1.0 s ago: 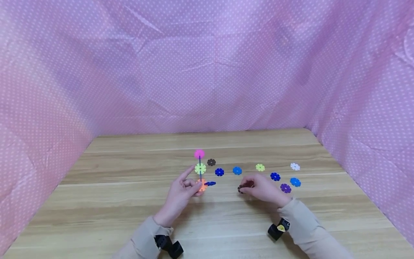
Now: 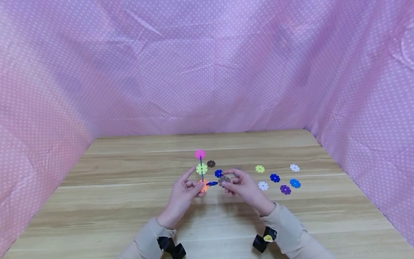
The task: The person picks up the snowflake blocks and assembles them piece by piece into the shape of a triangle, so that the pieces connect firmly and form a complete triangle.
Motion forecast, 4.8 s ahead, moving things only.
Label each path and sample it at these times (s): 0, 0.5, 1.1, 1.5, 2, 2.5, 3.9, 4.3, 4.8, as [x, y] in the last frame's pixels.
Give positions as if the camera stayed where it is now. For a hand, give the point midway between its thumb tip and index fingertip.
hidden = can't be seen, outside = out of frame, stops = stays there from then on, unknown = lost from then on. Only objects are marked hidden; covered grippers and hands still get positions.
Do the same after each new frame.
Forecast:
multicolored snowflake block assembly: [202, 171] [202, 172] [203, 173] [202, 174] [195, 171] stops
brown snowflake block: [224, 181] [221, 183] [220, 186] [220, 185] [214, 182] stops
light blue snowflake block: [237, 172] [237, 172] [237, 172] [237, 172] [237, 172] [237, 172] [236, 173] [237, 176] [227, 182]
left hand: [198, 177] [199, 177] [199, 179] [199, 179] [191, 177] stops
right hand: [221, 181] [218, 183] [217, 186] [216, 186] [228, 180] [235, 171] [233, 175] [233, 177] [227, 185]

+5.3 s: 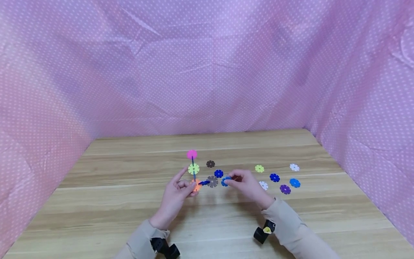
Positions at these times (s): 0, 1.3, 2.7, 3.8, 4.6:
multicolored snowflake block assembly: [193, 171] [197, 173] [189, 169] [178, 165] [178, 165]
brown snowflake block: [212, 181] [215, 184] [207, 179] [197, 170] [198, 171]
light blue snowflake block: [226, 181] [223, 183] [215, 177] [205, 168] [206, 169]
left hand: [190, 177] [192, 178] [184, 174] [173, 170] [174, 170]
right hand: [224, 184] [220, 184] [223, 180] [216, 175] [217, 178]

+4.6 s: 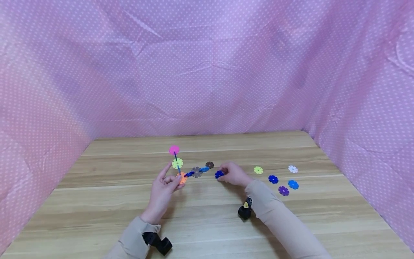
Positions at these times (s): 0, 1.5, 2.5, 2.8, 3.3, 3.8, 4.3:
multicolored snowflake block assembly: [178, 166] [182, 170] [185, 173] [185, 173] [186, 176] [187, 178] [186, 174]
brown snowflake block: [197, 172] [201, 180] [204, 183] [204, 184] [204, 187] [204, 189] [204, 186]
light blue snowflake block: [205, 170] [209, 177] [213, 181] [213, 183] stops
dark blue snowflake block: [219, 175] [222, 176] [221, 179] [220, 181] stops
left hand: [174, 171] [178, 176] [181, 179] [181, 179] [181, 182] [182, 184] [181, 181]

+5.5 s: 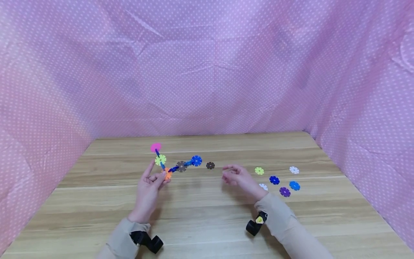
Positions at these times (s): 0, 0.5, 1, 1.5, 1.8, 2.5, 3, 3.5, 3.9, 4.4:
multicolored snowflake block assembly: [161, 162] [156, 159] [156, 160] [159, 161] [160, 162] [167, 165] [175, 167] [181, 170] stops
brown snowflake block: [181, 166] [176, 161] [176, 162] [179, 164] [180, 165] [188, 170] [195, 174] [201, 180] stops
light blue snowflake block: [189, 163] [183, 159] [183, 159] [186, 161] [188, 162] [195, 168] [203, 173] [209, 179] stops
dark blue snowflake block: [196, 160] [190, 155] [190, 156] [194, 158] [195, 159] [203, 166] [211, 171] [218, 177] stops
brown snowflake block: [210, 165] [210, 165] [209, 168] [219, 183] [222, 189] [224, 197] [226, 180] [229, 177] stops
left hand: [156, 167] [150, 166] [150, 166] [153, 167] [155, 167] [162, 171] [170, 173] [177, 175] stops
right hand: [221, 173] [210, 172] [204, 178] [215, 190] [219, 198] [220, 204] [224, 185] [227, 179] stops

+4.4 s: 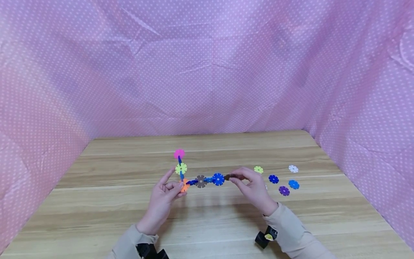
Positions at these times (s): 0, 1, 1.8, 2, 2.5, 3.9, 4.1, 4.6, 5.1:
multicolored snowflake block assembly: [181, 170] [184, 174] [185, 179] [184, 176] [188, 173] [195, 188] stops
brown snowflake block: [201, 181] [202, 185] [202, 191] [201, 189] [204, 188] [211, 203] stops
light blue snowflake block: [210, 180] [210, 185] [210, 189] [210, 188] [213, 187] [218, 201] stops
dark blue snowflake block: [218, 179] [219, 183] [218, 186] [218, 187] [222, 186] [226, 201] stops
brown snowflake block: [228, 177] [228, 182] [227, 184] [227, 184] [231, 186] [235, 200] [234, 202] stops
left hand: [177, 177] [180, 181] [180, 186] [179, 183] [183, 180] [192, 177] [193, 178] [192, 178] [190, 173]
right hand: [228, 179] [228, 185] [225, 188] [225, 187] [229, 190] [234, 206] [233, 208] [251, 185] [257, 189]

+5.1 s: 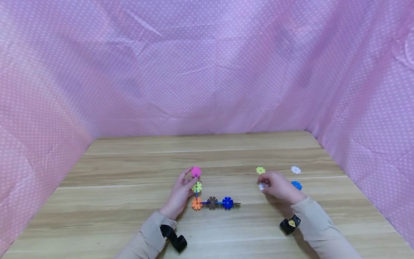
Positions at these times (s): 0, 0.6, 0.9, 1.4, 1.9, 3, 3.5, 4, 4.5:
multicolored snowflake block assembly: [197, 189] [197, 189] [199, 192] [202, 195] [203, 196] [206, 199] stops
brown snowflake block: [213, 203] [213, 203] [215, 205] [218, 209] [220, 209] [224, 209] stops
light blue snowflake block: [221, 203] [220, 203] [223, 205] [225, 209] [227, 209] [231, 209] [232, 207] stops
dark blue snowflake block: [228, 203] [228, 203] [231, 204] [233, 207] [235, 208] [237, 209] [239, 208] stops
white snowflake block: [263, 186] [250, 187] [233, 182] [215, 175] [212, 178] [212, 182] [212, 182] [213, 185] [211, 182]
left hand: [193, 174] [193, 175] [196, 177] [200, 182] [201, 180] [204, 183] stops
right hand: [260, 190] [247, 190] [231, 186] [213, 178] [211, 178] [211, 182] stops

